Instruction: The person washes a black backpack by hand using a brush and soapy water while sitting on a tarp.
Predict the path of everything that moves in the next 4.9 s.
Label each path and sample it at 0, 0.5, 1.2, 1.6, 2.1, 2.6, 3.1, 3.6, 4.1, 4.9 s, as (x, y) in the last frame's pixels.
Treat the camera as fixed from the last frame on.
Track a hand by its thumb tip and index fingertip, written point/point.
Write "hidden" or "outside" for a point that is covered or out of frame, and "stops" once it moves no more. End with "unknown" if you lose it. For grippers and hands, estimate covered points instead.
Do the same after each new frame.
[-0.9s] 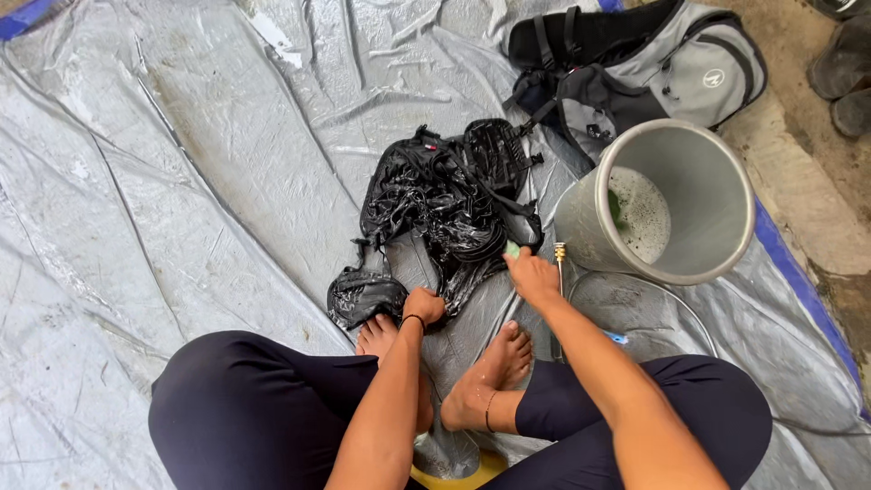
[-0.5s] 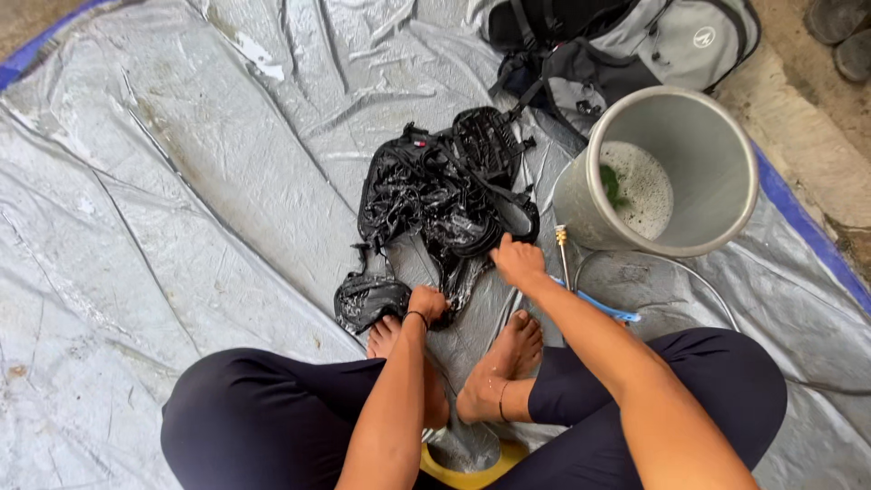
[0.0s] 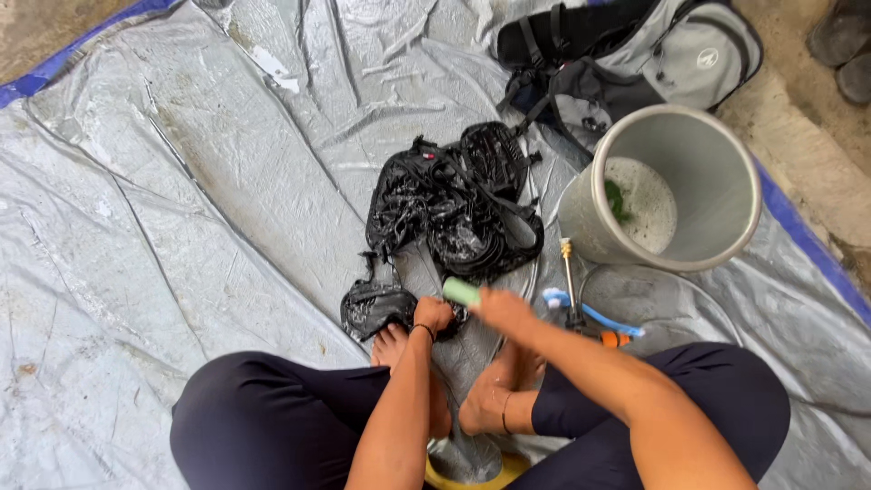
light green scrub brush: (463, 293) (446, 293) (520, 271) (492, 279) (436, 247) (486, 264) (514, 260) (491, 279) (526, 236) hidden
left hand: (444, 313)/(440, 318) (444, 318)/(437, 325) (452, 317)/(448, 314) (444, 311)/(445, 320) (443, 320)/(438, 325) (445, 305)/(446, 320) (443, 312)/(444, 321) (437, 311)/(434, 319) (445, 311)/(435, 291) (417, 288)/(411, 294)
right hand: (466, 312)/(485, 300) (449, 310)/(467, 304) (510, 272)/(529, 291) (482, 282)/(498, 300) (436, 256)/(454, 261) (479, 267)/(499, 284) (498, 273)/(516, 289) (482, 290)/(493, 301) (520, 258)/(550, 246) (596, 241)/(609, 247)

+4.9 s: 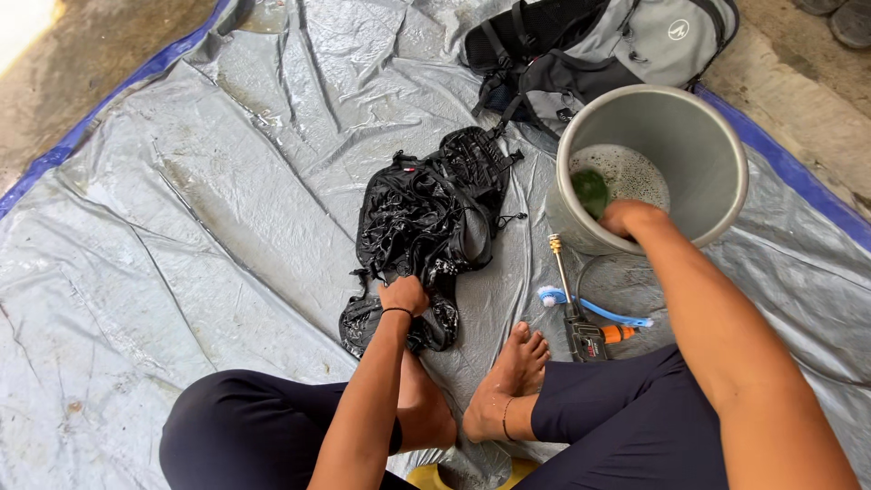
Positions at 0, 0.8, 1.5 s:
light green scrub brush: hidden (499, 223) (482, 244)
left hand: (421, 293)/(417, 299) (484, 279)/(472, 302) (477, 283)/(476, 301)
right hand: (593, 225)/(611, 229) (509, 241)/(534, 252) (482, 255)/(502, 260)

